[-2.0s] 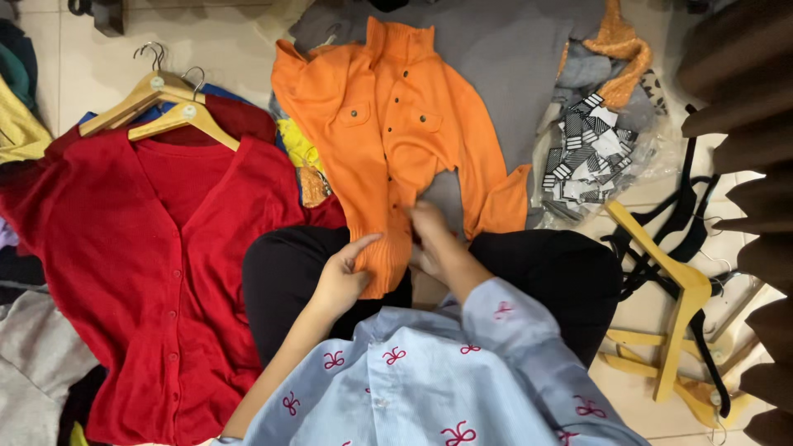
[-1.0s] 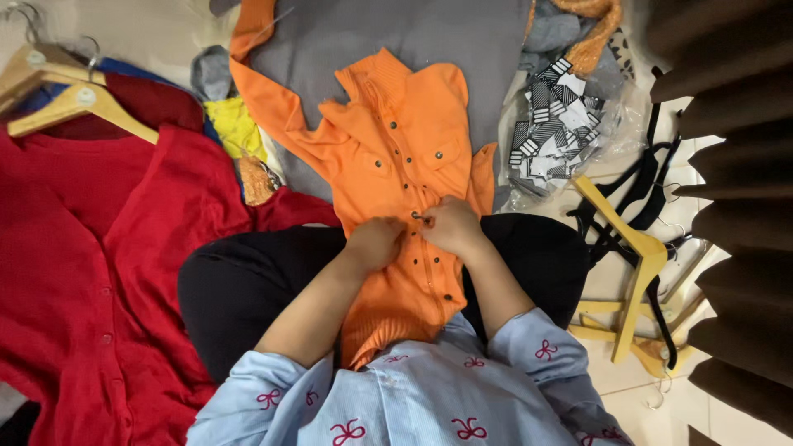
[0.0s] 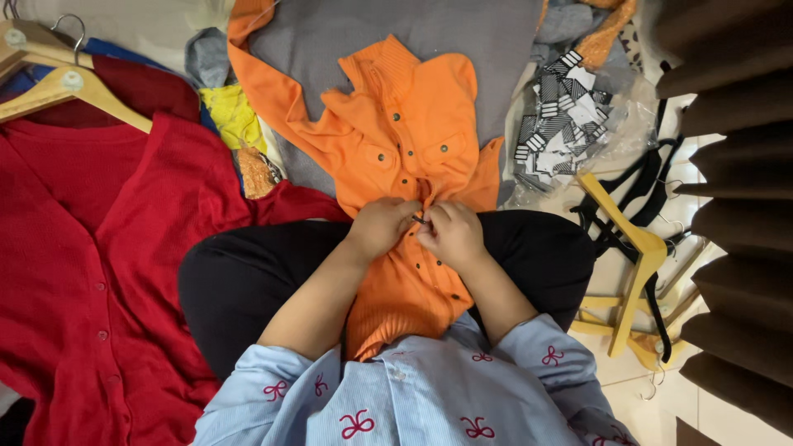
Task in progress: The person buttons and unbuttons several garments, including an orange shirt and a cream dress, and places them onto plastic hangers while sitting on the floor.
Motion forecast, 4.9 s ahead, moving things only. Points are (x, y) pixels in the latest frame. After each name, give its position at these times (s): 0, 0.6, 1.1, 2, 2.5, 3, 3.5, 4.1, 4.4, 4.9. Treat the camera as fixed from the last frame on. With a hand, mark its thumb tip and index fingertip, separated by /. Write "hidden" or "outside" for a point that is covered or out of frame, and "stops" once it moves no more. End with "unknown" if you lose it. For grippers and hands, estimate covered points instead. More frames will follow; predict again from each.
orange buttoned cardigan: (411, 180) (407, 189) (417, 187) (373, 164) (364, 147) (369, 174) (371, 177) (388, 176) (392, 174) (356, 228)
light wooden hanger: (648, 248) (648, 248) (648, 248) (648, 248) (644, 256) (712, 302) (591, 170) (465, 186) (457, 172) (429, 202)
left hand: (416, 224)/(419, 221) (418, 238)/(410, 246) (365, 187)/(359, 183) (347, 217)/(330, 188) (337, 223)/(327, 172) (302, 190)/(283, 181) (259, 171)/(242, 174) (310, 147)/(288, 153) (368, 163)/(369, 148) (314, 225)/(290, 158)
right hand: (427, 231)/(431, 226) (410, 260)/(411, 255) (414, 314)/(412, 309) (624, 257)/(625, 251) (617, 226)/(607, 234) (678, 274)/(682, 281) (552, 285)/(555, 256) (470, 260)/(460, 240) (461, 251)/(448, 231) (442, 254)/(444, 267)

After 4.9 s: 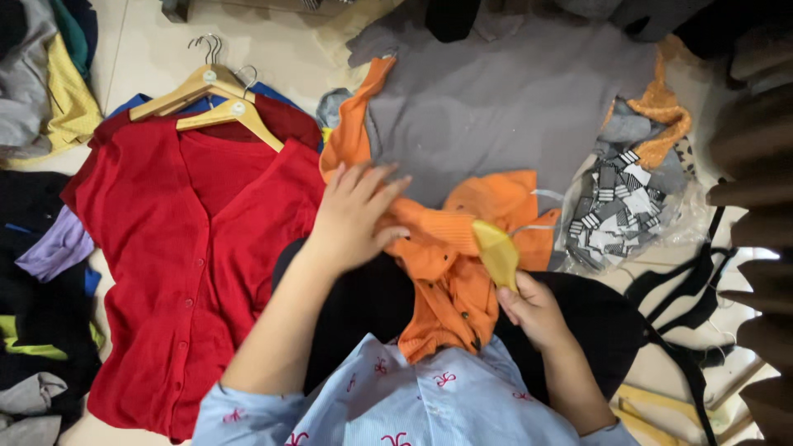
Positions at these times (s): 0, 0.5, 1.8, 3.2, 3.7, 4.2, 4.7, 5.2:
orange buttoned cardigan: (444, 248) (445, 250) (492, 242) (483, 199) stops
light wooden hanger: (496, 248) (455, 173) (453, 179) hidden hidden hidden (520, 87) (520, 87)
left hand: (409, 240)/(409, 185) (392, 218)/(382, 201) (399, 210)/(388, 196) (464, 338)/(449, 320) (469, 335)/(449, 329) (464, 331)/(450, 331) (453, 366)/(443, 365) (478, 294)/(460, 301)
right hand: (503, 292)/(502, 305) (465, 258)/(471, 250) (616, 237)/(633, 229) (456, 321)/(458, 305) (465, 319)/(469, 312) (464, 322)/(465, 321) (499, 258)/(501, 261) (476, 273)/(484, 276)

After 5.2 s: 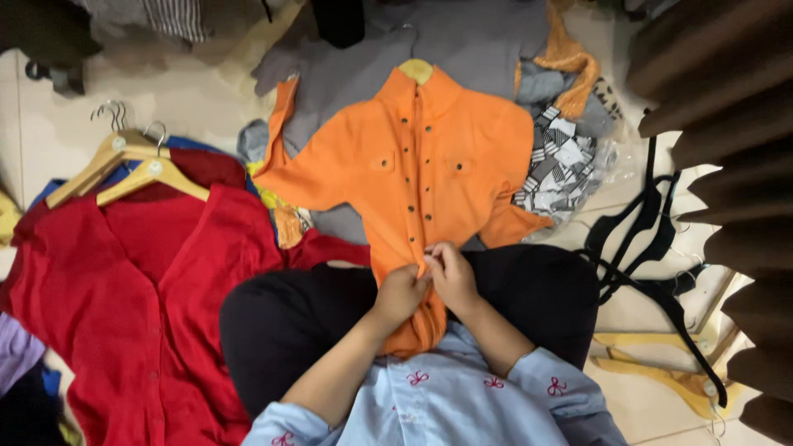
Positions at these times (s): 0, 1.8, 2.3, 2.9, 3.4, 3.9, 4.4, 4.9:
orange buttoned cardigan: (419, 192) (425, 204) (422, 233) (418, 242) (481, 176) (415, 230) (410, 225) (430, 157)
light wooden hanger: (416, 71) (423, 82) (444, 166) (485, 174) (681, 42) (405, 147) (433, 130) outside
right hand: (428, 262)/(436, 262) (470, 130)/(490, 125) (502, 219)/(528, 203) (552, 243)/(566, 238) (641, 197)/(670, 211) (562, 259)/(590, 239) (508, 215)/(534, 200) (575, 124)/(597, 114)

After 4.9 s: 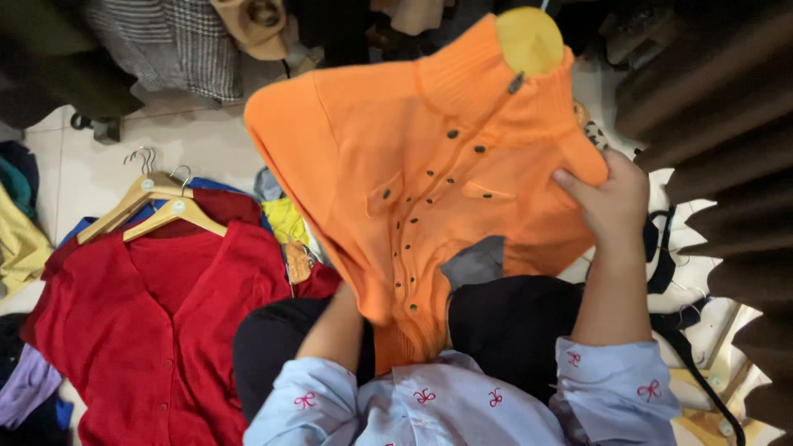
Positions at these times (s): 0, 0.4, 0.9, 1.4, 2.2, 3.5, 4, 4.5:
orange buttoned cardigan: (428, 211) (363, 252) (190, 322) (202, 331) (208, 330) (180, 297) (172, 281) (146, 298)
light wooden hanger: (529, 42) (410, 100) (135, 177) (168, 217) (168, 217) (158, 193) (165, 166) (141, 179)
gray knit sweater: (473, 260) (473, 260) (473, 260) (473, 260) (473, 260) (473, 260) (473, 260) (383, 178)
red V-neck cardigan: (167, 341) (167, 341) (167, 341) (167, 341) (167, 341) outside (116, 444) (247, 284)
left hand: (363, 263)/(381, 280) (258, 292)/(276, 255) outside (269, 365)/(249, 345) (280, 381)/(256, 346) (231, 345)/(195, 331) (222, 325)/(188, 308) (232, 320)/(182, 323)
right hand: (557, 182)/(577, 173) (463, 191)/(490, 187) (221, 238)/(248, 221) (282, 274)/(292, 245) (344, 285)/(355, 277) (260, 258)/(234, 256) (275, 258)/(252, 237) (470, 248)/(483, 237)

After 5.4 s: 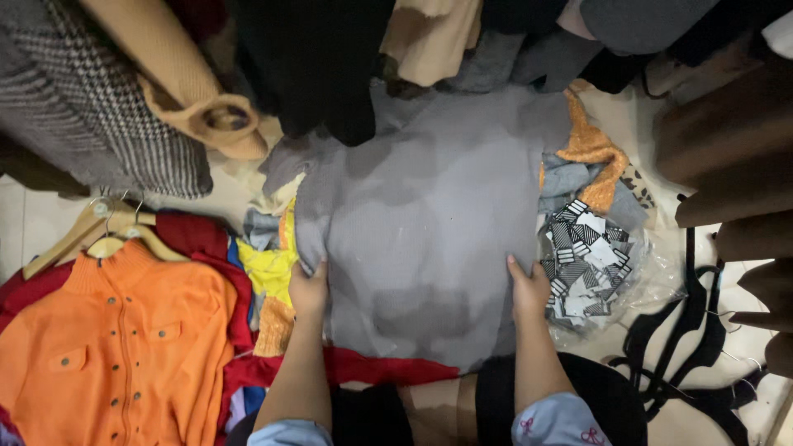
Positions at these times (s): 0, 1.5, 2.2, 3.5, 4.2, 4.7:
gray knit sweater: (419, 242) (426, 377) (438, 402) hidden (471, 415) (459, 430)
black plastic hanger: (719, 403) (719, 403) (719, 403) (719, 403) (731, 415) (732, 411)
left hand: (325, 267)/(308, 269) (337, 313)/(325, 292) (408, 326)/(404, 292) unknown
right hand: (507, 258)/(528, 264) (491, 313)/(496, 300) (472, 355)/(473, 345) (683, 411)/(675, 404) (689, 411)/(684, 413) outside

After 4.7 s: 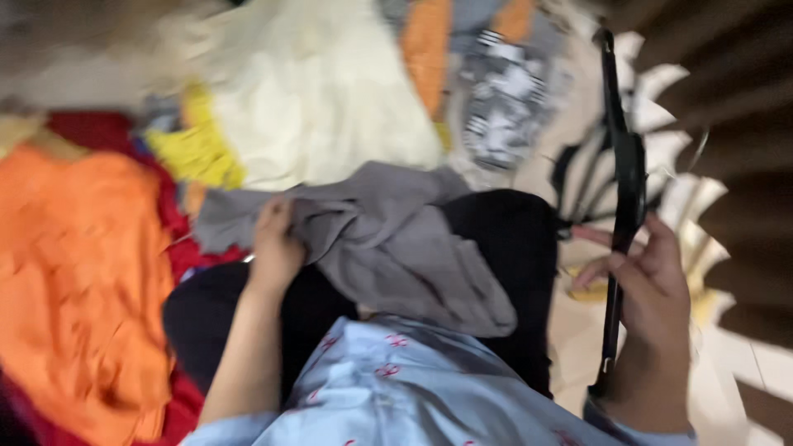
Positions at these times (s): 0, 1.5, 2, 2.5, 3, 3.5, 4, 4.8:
gray knit sweater: (390, 242) (381, 266) (365, 241) (383, 237) (391, 242) (380, 240) (385, 246) (398, 243)
black plastic hanger: (629, 180) (407, 222) (366, 171) (329, 151) (359, 182) (355, 179) (353, 178) (364, 181)
left hand: (295, 247)/(305, 207) (308, 251)/(289, 213) (295, 226)/(293, 213) (274, 228)/(263, 216) (280, 233)/(267, 227) (280, 236)/(267, 229) (280, 234)/(267, 228) (278, 238)/(262, 232)
right hand: (615, 265)/(646, 223) (432, 246)/(426, 226) (351, 235)/(354, 222) (468, 189)/(472, 171) (503, 181)/(507, 188) (478, 178)/(479, 180) (496, 158)/(495, 149) (526, 161)/(521, 172)

